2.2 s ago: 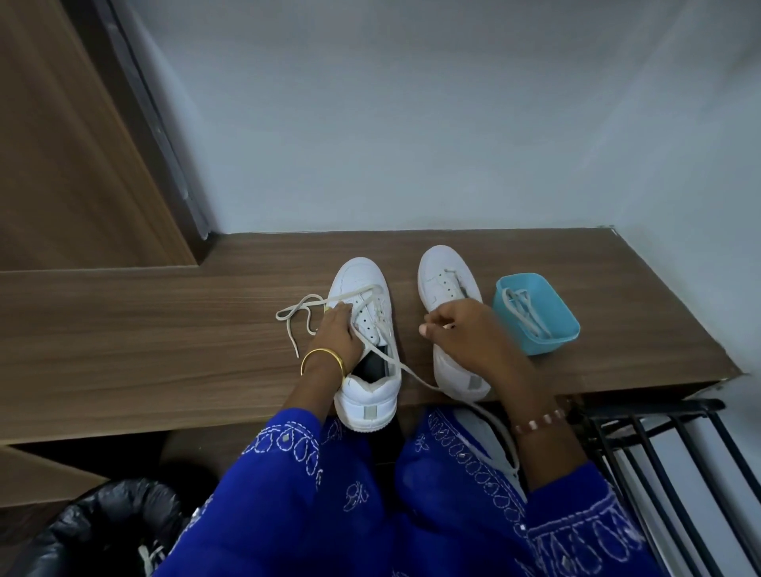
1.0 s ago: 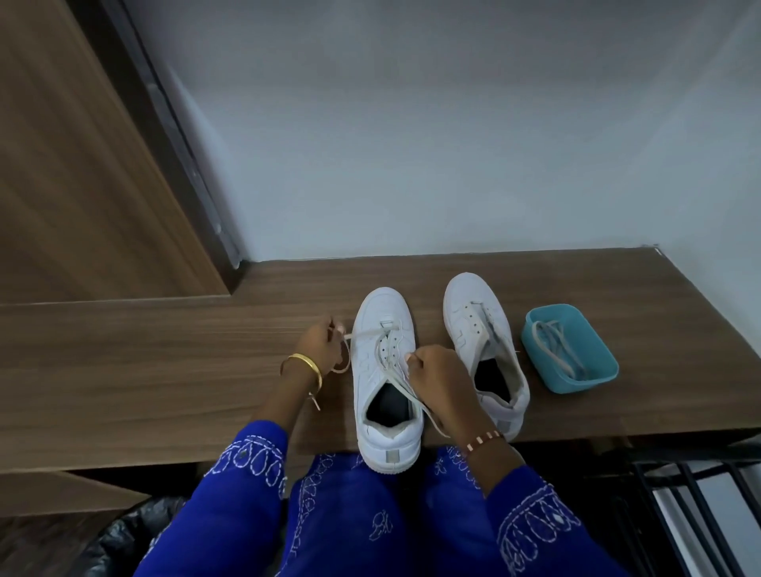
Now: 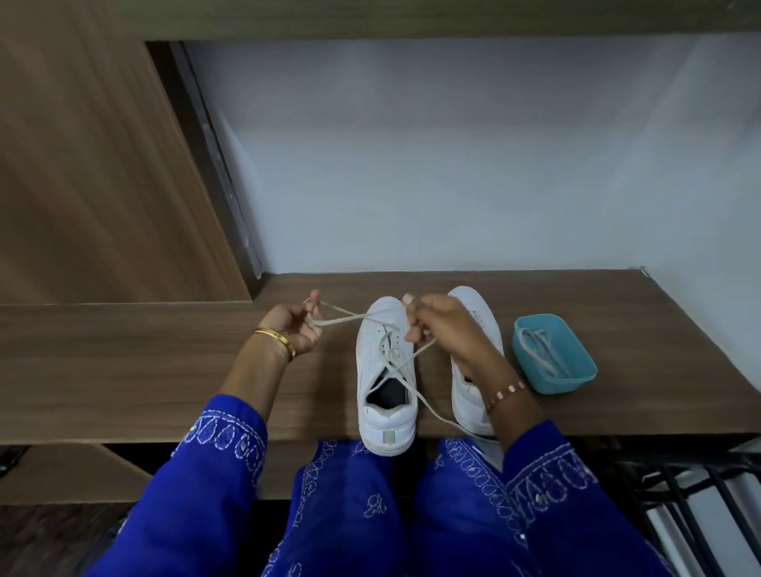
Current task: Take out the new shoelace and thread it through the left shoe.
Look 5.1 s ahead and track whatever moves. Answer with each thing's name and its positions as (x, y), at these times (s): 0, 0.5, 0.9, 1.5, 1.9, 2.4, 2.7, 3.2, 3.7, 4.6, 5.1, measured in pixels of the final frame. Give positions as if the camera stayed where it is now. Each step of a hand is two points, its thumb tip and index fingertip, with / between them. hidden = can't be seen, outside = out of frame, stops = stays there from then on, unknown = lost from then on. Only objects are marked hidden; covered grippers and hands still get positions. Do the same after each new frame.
white sneaker: (386, 376) (386, 376) (386, 376) (386, 376) (386, 376) (398, 371) (403, 367) (398, 370) (394, 373) (393, 378) (391, 379)
off-white shoelace: (375, 321) (378, 334) (375, 330) (374, 319) (378, 331) (375, 328) (377, 326) (375, 328) (365, 327) (353, 330) (352, 330)
left hand: (309, 310)/(315, 298) (365, 321)/(384, 367) (335, 287)/(347, 290) (316, 258)/(328, 258) (347, 359)/(358, 359) (389, 343)/(391, 348) (398, 353)/(403, 345) (391, 358)/(384, 333) (373, 352)/(375, 342) (374, 353)/(375, 335) (371, 351)/(376, 335)
right hand: (404, 298)/(409, 323) (393, 301)/(385, 311) (402, 345)/(395, 361) (427, 358)/(410, 361) (412, 326)/(410, 337) (421, 313)/(417, 316) (416, 311)/(406, 309) (389, 310)/(389, 309) (389, 314)/(382, 309) (378, 317)/(367, 320) (373, 324)/(365, 324)

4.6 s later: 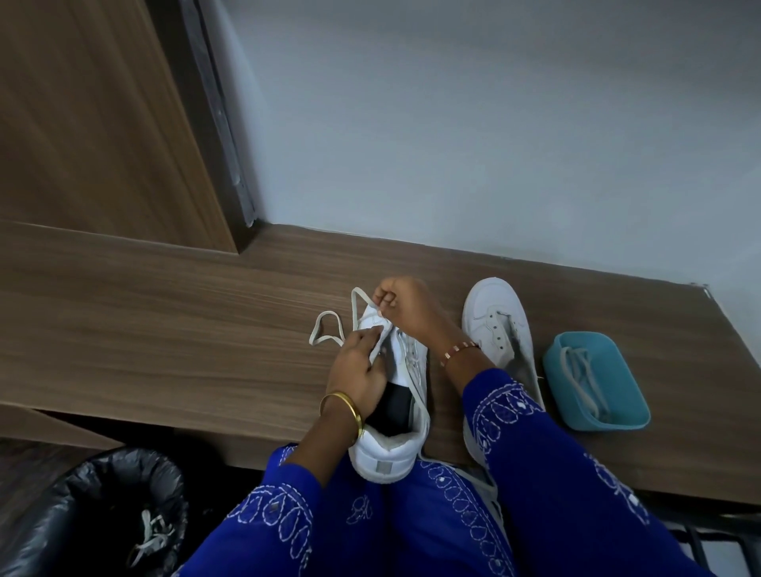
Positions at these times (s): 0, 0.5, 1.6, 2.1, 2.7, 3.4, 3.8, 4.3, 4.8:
off-white shoelace: (357, 315) (356, 315) (358, 315) (370, 310) (369, 311) (386, 319) (383, 328) (401, 326) (403, 332)
right hand: (390, 304)/(375, 305) (383, 312)/(372, 310) (390, 313)/(377, 316) (405, 310)/(400, 316) (395, 322)/(411, 328) (429, 320)/(436, 350) (400, 322)/(402, 321) (414, 303)/(418, 319) (425, 328)/(435, 339)

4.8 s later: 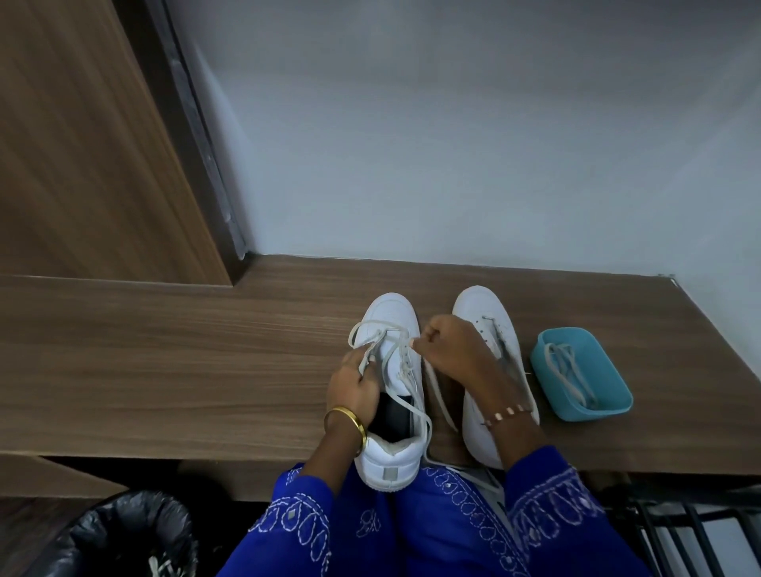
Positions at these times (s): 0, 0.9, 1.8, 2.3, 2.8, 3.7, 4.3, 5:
off-white shoelace: (396, 343) (377, 348) (406, 321) (427, 362) (358, 367) (423, 379) (419, 404) (361, 381)
left hand: (370, 357)/(378, 341) (371, 352)/(378, 341) (380, 360)/(380, 345) (416, 345)/(417, 320) (277, 321)/(324, 340) (301, 406)/(315, 410) (407, 368)/(425, 385) (310, 302)/(328, 312)
right hand: (416, 337)/(426, 346) (395, 332)/(396, 335) (426, 280)/(426, 296) (394, 293)/(376, 307) (438, 377)/(442, 402) (477, 314)/(457, 325) (428, 430)/(419, 433) (458, 446)/(471, 480)

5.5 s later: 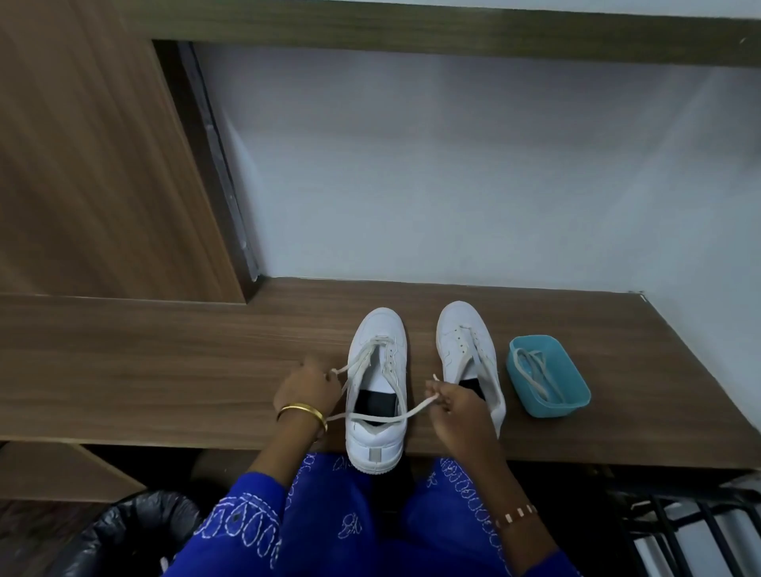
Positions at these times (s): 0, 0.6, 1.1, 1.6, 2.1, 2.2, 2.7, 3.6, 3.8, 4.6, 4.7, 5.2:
off-white shoelace: (360, 415) (388, 422) (383, 415) (369, 348) (366, 347) (365, 348) (367, 353) (350, 360) (362, 351) (346, 356) (346, 363) (356, 350)
left hand: (329, 366)/(317, 373) (373, 359)/(375, 349) (375, 348)/(370, 343) (358, 350)/(368, 351) (357, 353)/(365, 350) (358, 353)/(365, 349) (364, 351)/(366, 353) (287, 345)/(285, 348) (353, 349)/(353, 341) (275, 339)/(286, 356) (302, 358)/(295, 372) (342, 347)/(340, 358)
right hand: (436, 401)/(423, 382) (434, 400)/(422, 375) (400, 372)/(397, 363) (386, 349)/(380, 347) (380, 349)/(375, 350) (379, 350)/(374, 351) (384, 345)/(376, 347) (400, 371)/(395, 367) (400, 374)/(398, 374) (398, 371)/(397, 368) (398, 373)/(398, 371) (399, 375)/(401, 378)

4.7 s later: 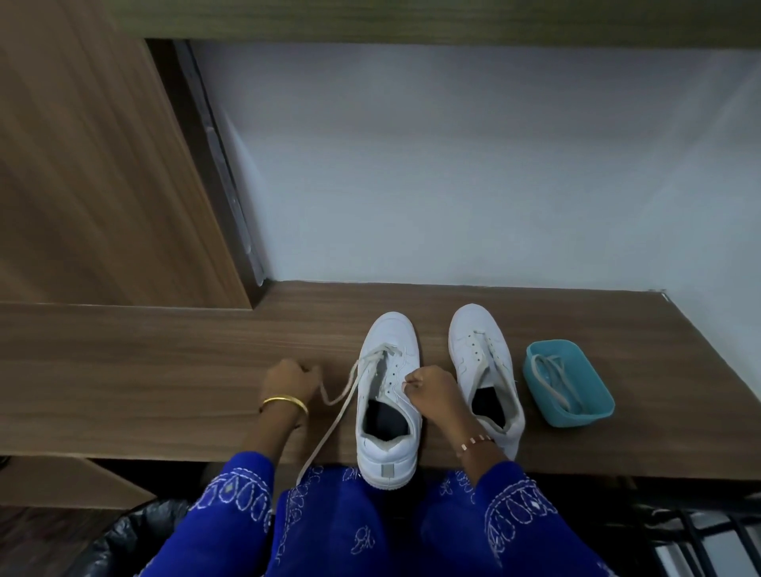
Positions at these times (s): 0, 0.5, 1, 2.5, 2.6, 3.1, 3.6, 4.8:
off-white shoelace: (356, 372) (366, 359) (355, 376) (387, 359) (389, 359) (396, 354) (394, 362) (365, 368)
left hand: (310, 368)/(304, 383) (352, 356)/(349, 368) (334, 346)/(346, 351) (369, 360)/(383, 354) (370, 359)/(381, 354) (376, 361)/(391, 348) (383, 352)/(392, 350) (369, 338)/(363, 355)
right hand: (411, 383)/(410, 380) (412, 385)/(413, 387) (412, 389)/(419, 404) (404, 350)/(410, 362) (402, 362)/(405, 366) (414, 352)/(414, 346) (409, 363)/(402, 364) (404, 374)/(394, 326)

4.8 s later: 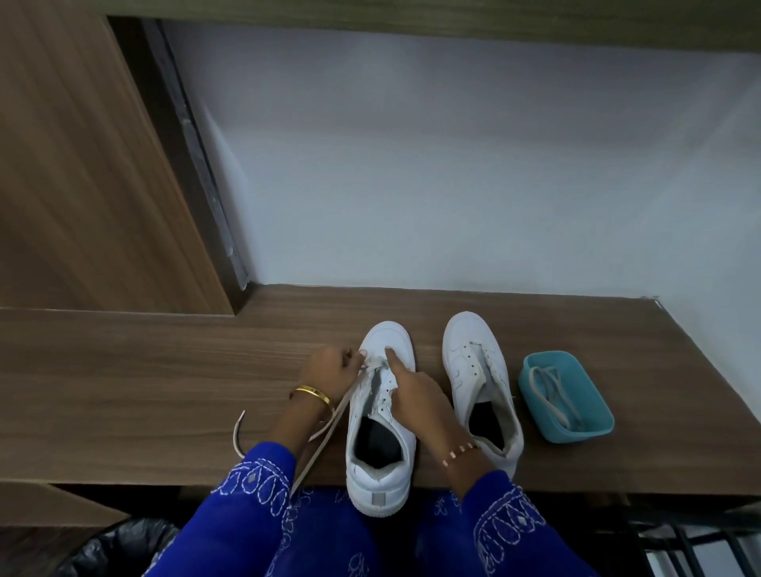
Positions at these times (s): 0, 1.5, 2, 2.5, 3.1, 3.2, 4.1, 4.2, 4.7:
off-white shoelace: (356, 383) (372, 347) (421, 363) (412, 397) (353, 390) (359, 386) (365, 399) (362, 403) (365, 362)
left hand: (360, 351)/(354, 369) (356, 341)/(361, 345) (388, 386)/(368, 360) (376, 371)/(376, 386) (360, 387)/(365, 391) (358, 388)/(367, 383) (340, 367)/(337, 396) (343, 363)/(342, 389) (347, 356)/(349, 373)
right hand: (398, 390)/(387, 339) (398, 226)/(387, 240) (428, 281)/(426, 302) (411, 368)/(410, 366) (348, 389)/(345, 392) (349, 396)/(346, 400) (396, 397)/(394, 391) (396, 398)/(394, 385) (392, 398)/(389, 385)

